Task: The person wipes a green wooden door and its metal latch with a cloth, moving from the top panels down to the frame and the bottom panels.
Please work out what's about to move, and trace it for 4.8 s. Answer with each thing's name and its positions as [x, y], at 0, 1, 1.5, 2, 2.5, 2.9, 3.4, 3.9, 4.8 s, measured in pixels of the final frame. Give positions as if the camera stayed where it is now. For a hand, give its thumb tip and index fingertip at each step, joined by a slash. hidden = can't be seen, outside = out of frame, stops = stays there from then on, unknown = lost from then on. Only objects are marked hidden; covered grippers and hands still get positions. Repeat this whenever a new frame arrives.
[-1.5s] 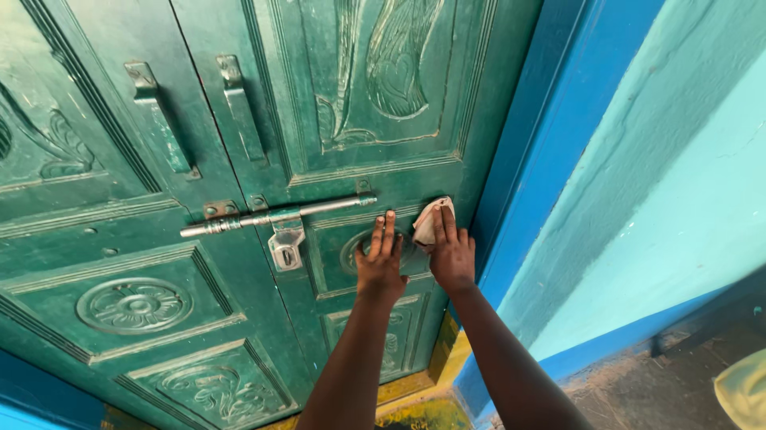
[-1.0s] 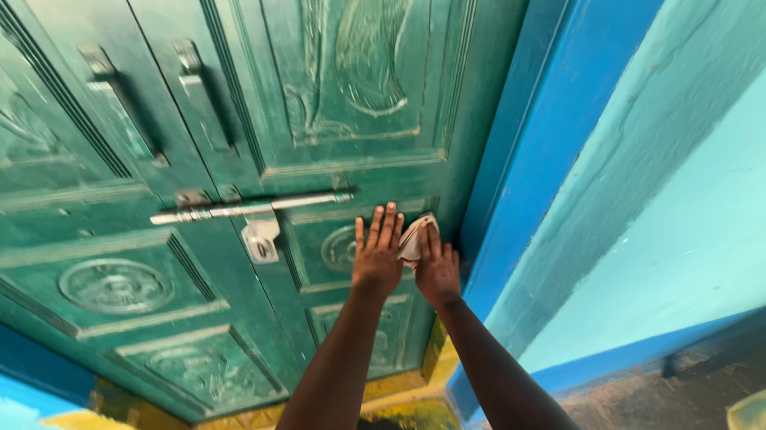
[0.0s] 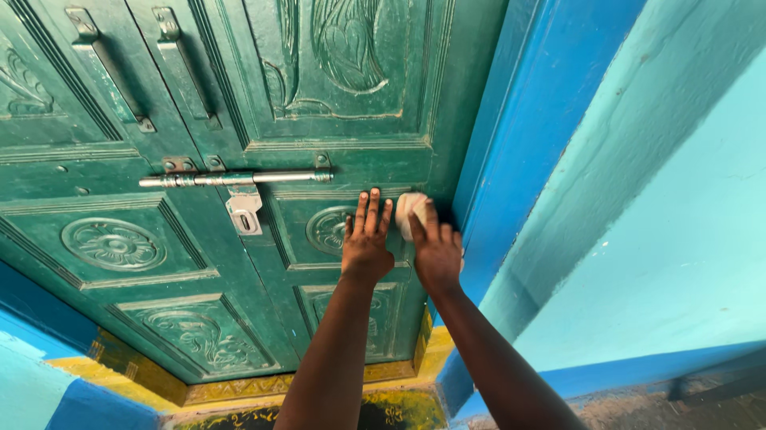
cream and pink striped cloth: [413, 216] [432, 221] [460, 233] [489, 252] [494, 241] [510, 241] [499, 270] [491, 298] [436, 286]
left hand: [379, 249]/[388, 199] [372, 249]/[394, 204] [391, 254]/[398, 205] [474, 260]/[459, 229] [480, 283]/[463, 251] [482, 293]/[455, 248] [473, 314]/[447, 278] [460, 332]/[442, 300] [432, 303]/[416, 281]
right hand: [426, 244]/[411, 212] [437, 252]/[436, 226] [454, 260]/[455, 242] [479, 275]/[486, 249] [491, 265]/[496, 236] [497, 268]/[512, 237] [493, 286]/[508, 263] [486, 311]/[496, 291] [444, 305]/[441, 286]

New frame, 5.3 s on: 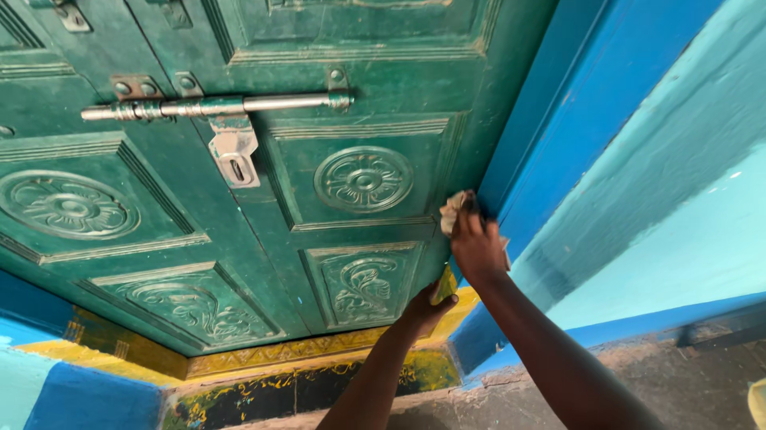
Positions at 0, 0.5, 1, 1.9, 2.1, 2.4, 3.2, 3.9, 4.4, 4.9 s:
cream and pink striped cloth: [458, 214] [467, 200] [456, 196] [380, 141] [307, 171] [405, 179] [387, 204] [338, 227] [346, 234] [353, 240]
left hand: [459, 296]/[438, 274] [413, 263]/[414, 266] [355, 208]/[356, 175] [262, 153]/[251, 100] [259, 150]/[252, 100] [257, 136]/[250, 98] [252, 126]/[245, 93] [256, 122]/[254, 93] [261, 126]/[256, 93] [261, 125]/[245, 85]
right hand: [463, 237]/[464, 219] [472, 235]/[467, 210] [463, 222]/[459, 193] [366, 165]/[372, 129] [299, 192]/[288, 175] [389, 197]/[414, 178] [385, 216]/[398, 208] [326, 237]/[350, 221] [292, 265]/[291, 240] [369, 239]/[382, 220]

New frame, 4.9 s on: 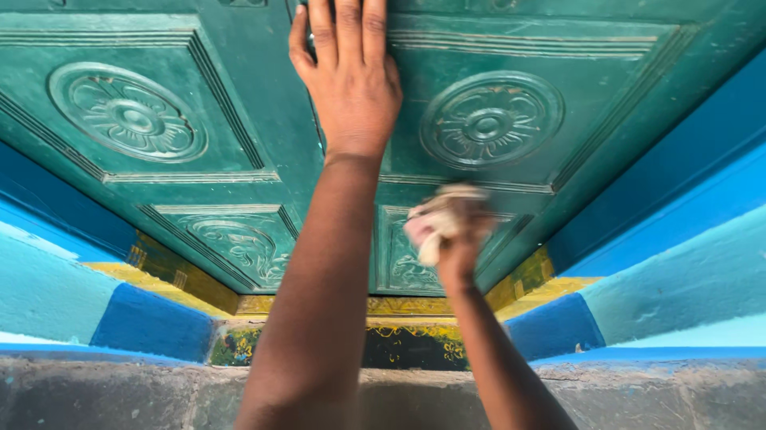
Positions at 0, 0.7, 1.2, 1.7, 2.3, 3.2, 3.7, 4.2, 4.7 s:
cream and pink striped cloth: [443, 219] [403, 235] [414, 210] [516, 210] [453, 213] [463, 257] [408, 256] [362, 225] [337, 216]
left hand: [377, 46]/outside [374, 218]/[388, 178] [374, 217]/[390, 177] [380, 208]/[394, 173] [377, 201]/[392, 172] [387, 202]/[399, 181] [374, 207]/[390, 185] [331, 228]/[344, 198] [348, 239]/[325, 213]
right hand: [461, 220]/[488, 202] [430, 240]/[445, 210] [415, 226]/[433, 203] [498, 210]/[527, 207] [427, 220]/[453, 207] [484, 267]/[498, 256] [430, 257]/[442, 243] [370, 236]/[376, 215] [360, 248]/[361, 219]

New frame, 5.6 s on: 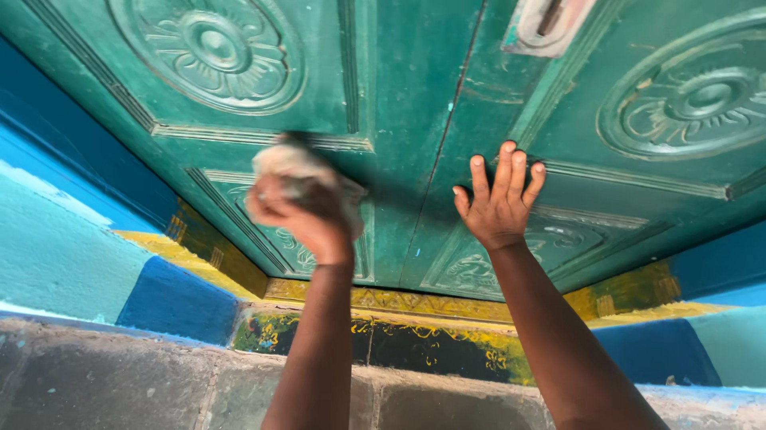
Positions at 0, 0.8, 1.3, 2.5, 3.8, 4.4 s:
cream and pink striped cloth: [302, 177] [332, 188] [318, 178] [204, 188] [335, 213] [353, 202]
left hand: [306, 180]/[303, 173] [362, 186]/[347, 152] [343, 188]/[338, 163] [226, 189]/[197, 165] [319, 226]/[306, 199] [341, 220]/[344, 198]
right hand: [457, 186]/[478, 156] [393, 187]/[389, 156] [377, 185]/[392, 148] [364, 197]/[382, 163] [355, 198]/[355, 167] [401, 206]/[366, 176]

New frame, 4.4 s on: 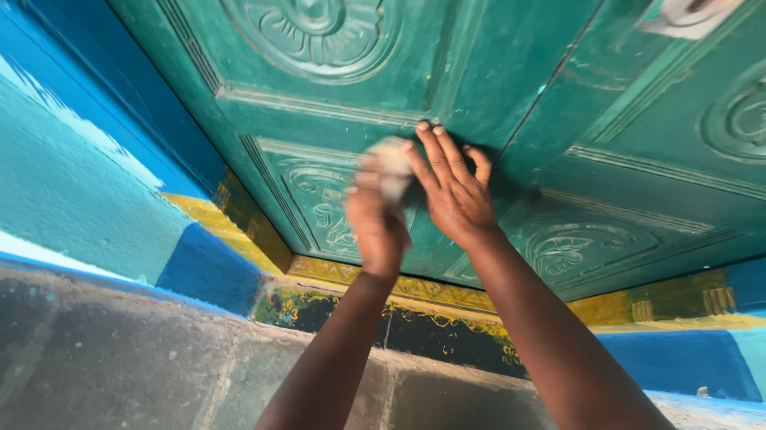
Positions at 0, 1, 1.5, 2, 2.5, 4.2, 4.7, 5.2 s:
cream and pink striped cloth: [387, 173] [390, 179] [341, 186] [340, 197] [403, 192] [509, 211] [581, 222] [594, 240]
left hand: [373, 190]/[378, 168] [382, 191]/[376, 173] [359, 187]/[325, 168] [342, 191]/[313, 168] [410, 200]/[383, 161] [451, 222]/[470, 183] [447, 219]/[469, 184] [440, 225]/[473, 188]
right hand: [436, 181]/[406, 146] [446, 190]/[458, 152] [447, 196]/[456, 161] [461, 197]/[452, 165] [478, 214]/[498, 168] [541, 232]/[551, 214] [554, 232]/[577, 220] [575, 246]/[603, 242]

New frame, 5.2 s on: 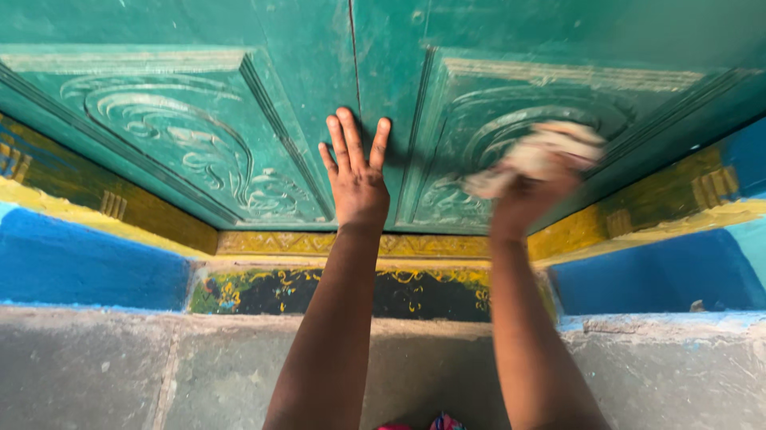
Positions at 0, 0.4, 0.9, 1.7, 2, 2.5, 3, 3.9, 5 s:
cream and pink striped cloth: [541, 156] [519, 167] [449, 105] [224, 99] [124, 159] [199, 226] [254, 205] [595, 133] outside
left hand: [359, 172]/[384, 117] [360, 171]/[381, 125] [288, 159]/[304, 105] [182, 186]/[154, 121] [111, 168]/[57, 123] [166, 181]/[114, 158] [220, 158]/[142, 126] [436, 130]/[459, 56] outside/[601, 50]
right hand: [521, 167]/[551, 157] [510, 176]/[537, 159] [430, 142]/[454, 106] [234, 147]/[216, 100] [175, 166]/[133, 148] [193, 226]/[184, 217] [247, 211]/[234, 201] [571, 172]/[609, 143] outside

